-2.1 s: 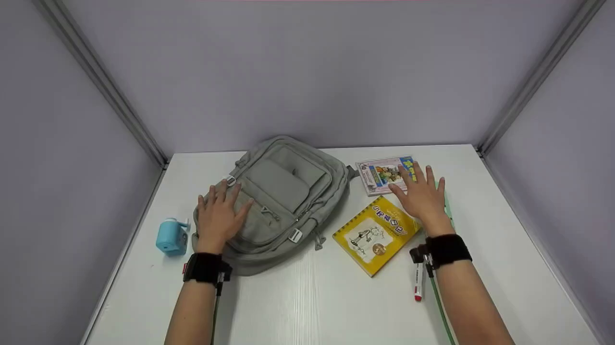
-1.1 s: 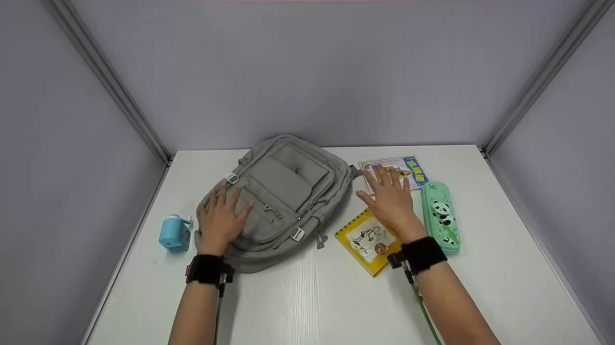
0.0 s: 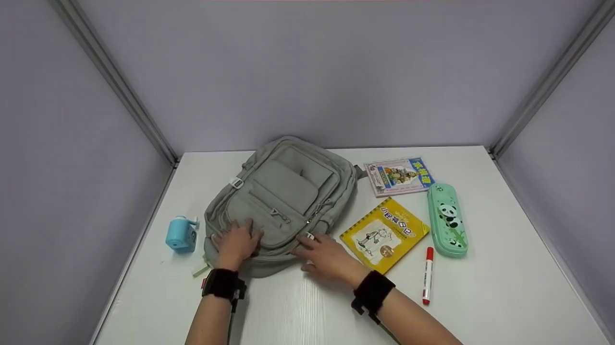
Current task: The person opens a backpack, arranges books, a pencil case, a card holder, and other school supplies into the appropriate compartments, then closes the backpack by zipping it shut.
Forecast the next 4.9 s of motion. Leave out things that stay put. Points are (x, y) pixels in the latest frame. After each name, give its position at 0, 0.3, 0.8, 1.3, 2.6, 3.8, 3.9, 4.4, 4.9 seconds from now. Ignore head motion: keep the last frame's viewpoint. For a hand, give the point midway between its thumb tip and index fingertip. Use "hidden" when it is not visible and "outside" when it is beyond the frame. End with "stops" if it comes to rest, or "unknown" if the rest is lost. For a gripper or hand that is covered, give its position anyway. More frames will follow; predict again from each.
gray backpack: (283, 204) (285, 207) (288, 214) (298, 211) stops
yellow spiral notebook: (385, 236) (385, 236) (392, 230) (406, 230) stops
left hand: (255, 225) (262, 233) (279, 243) (300, 249) (307, 238) unknown
right hand: (295, 260) (312, 256) (332, 243) (350, 228) (346, 219) (355, 198) (356, 198) stops

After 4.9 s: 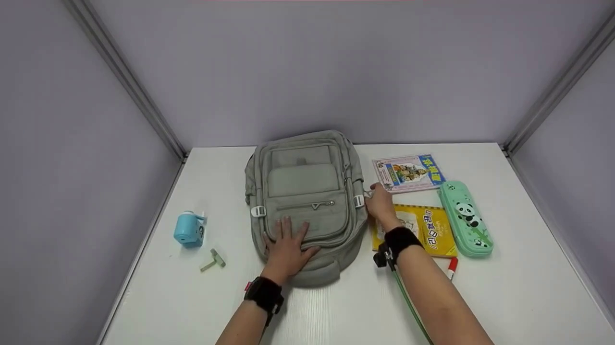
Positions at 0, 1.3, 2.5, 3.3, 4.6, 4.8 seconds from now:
left hand: (311, 235) (312, 234) (312, 233) (321, 262) (313, 268) (305, 268)
right hand: (367, 192) (366, 243) (328, 275) (329, 274) (330, 256) (330, 256)

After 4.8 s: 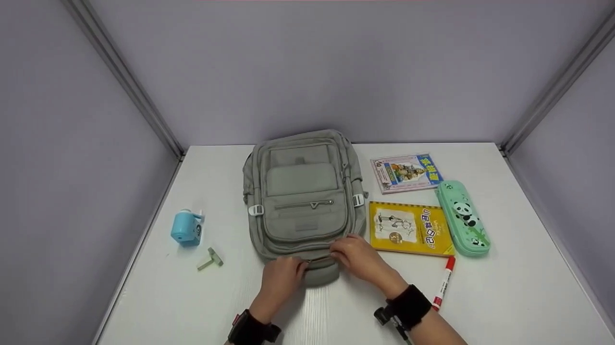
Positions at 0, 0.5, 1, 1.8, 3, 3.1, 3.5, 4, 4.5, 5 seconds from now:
left hand: (303, 267) (274, 267) (254, 262) (251, 258) (241, 227) (240, 224) (238, 214) (238, 213) (290, 222) (292, 232)
right hand: (328, 255) (329, 255) (325, 255) (299, 264) (304, 256) (304, 256) (305, 256) (306, 251) (308, 241) (310, 229)

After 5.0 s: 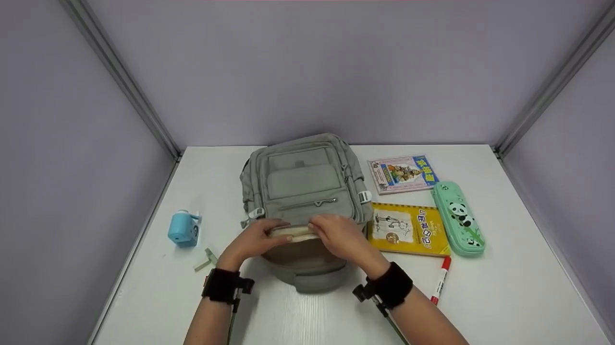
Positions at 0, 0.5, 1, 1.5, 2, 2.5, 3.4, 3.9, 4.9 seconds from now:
gray backpack: (305, 209) (306, 209) (306, 210) (305, 211) (303, 212) (300, 214) (297, 213) (303, 221) (301, 221)
yellow spiral notebook: (407, 229) (407, 229) (407, 229) (407, 229) (407, 229) (407, 229) (402, 225) (400, 234) (392, 242)
left hand: (290, 232) (291, 231) (284, 228) (276, 213) (263, 197) (251, 185) (247, 182) (249, 193) (248, 194)
right hand: (309, 229) (310, 226) (311, 215) (313, 205) (341, 189) (368, 216) (372, 240) (391, 261) (412, 272)

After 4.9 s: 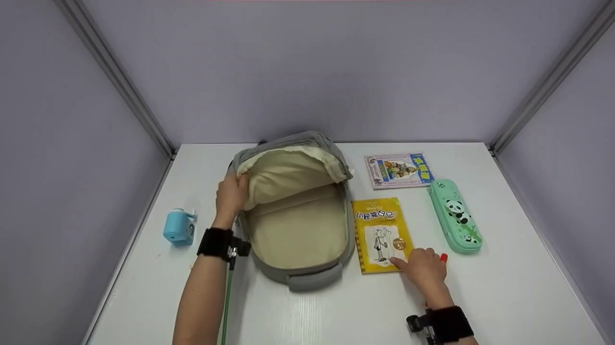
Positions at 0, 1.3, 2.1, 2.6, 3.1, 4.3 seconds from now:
gray backpack: (293, 210) (294, 210) (299, 205) (302, 200) (300, 202) (298, 204)
yellow spiral notebook: (382, 235) (390, 232) (382, 217) (337, 202) (326, 211) (300, 201)
left hand: (242, 180) (243, 181) (254, 172) (253, 166) stops
right hand: (401, 266) (411, 241) (409, 224) (360, 207) (348, 214) (331, 208)

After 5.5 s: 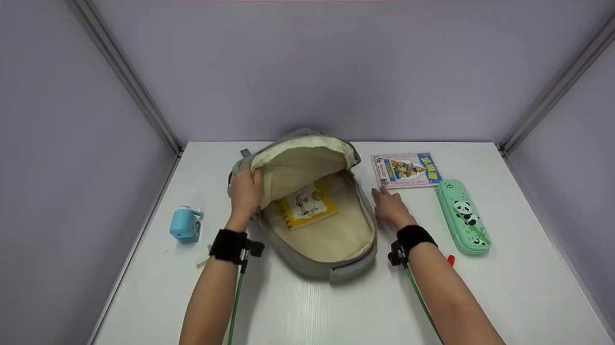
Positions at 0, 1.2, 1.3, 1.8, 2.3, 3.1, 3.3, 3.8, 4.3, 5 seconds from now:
pink illustrated booklet: (406, 171) (404, 205) (404, 206) (405, 206) (405, 206) (403, 203) (412, 203) (402, 207) (361, 217) (327, 213)
right hand: (375, 197) (411, 243) (413, 241) (410, 237) (408, 237) (425, 212) (433, 208) (432, 210) (390, 218) (353, 219)

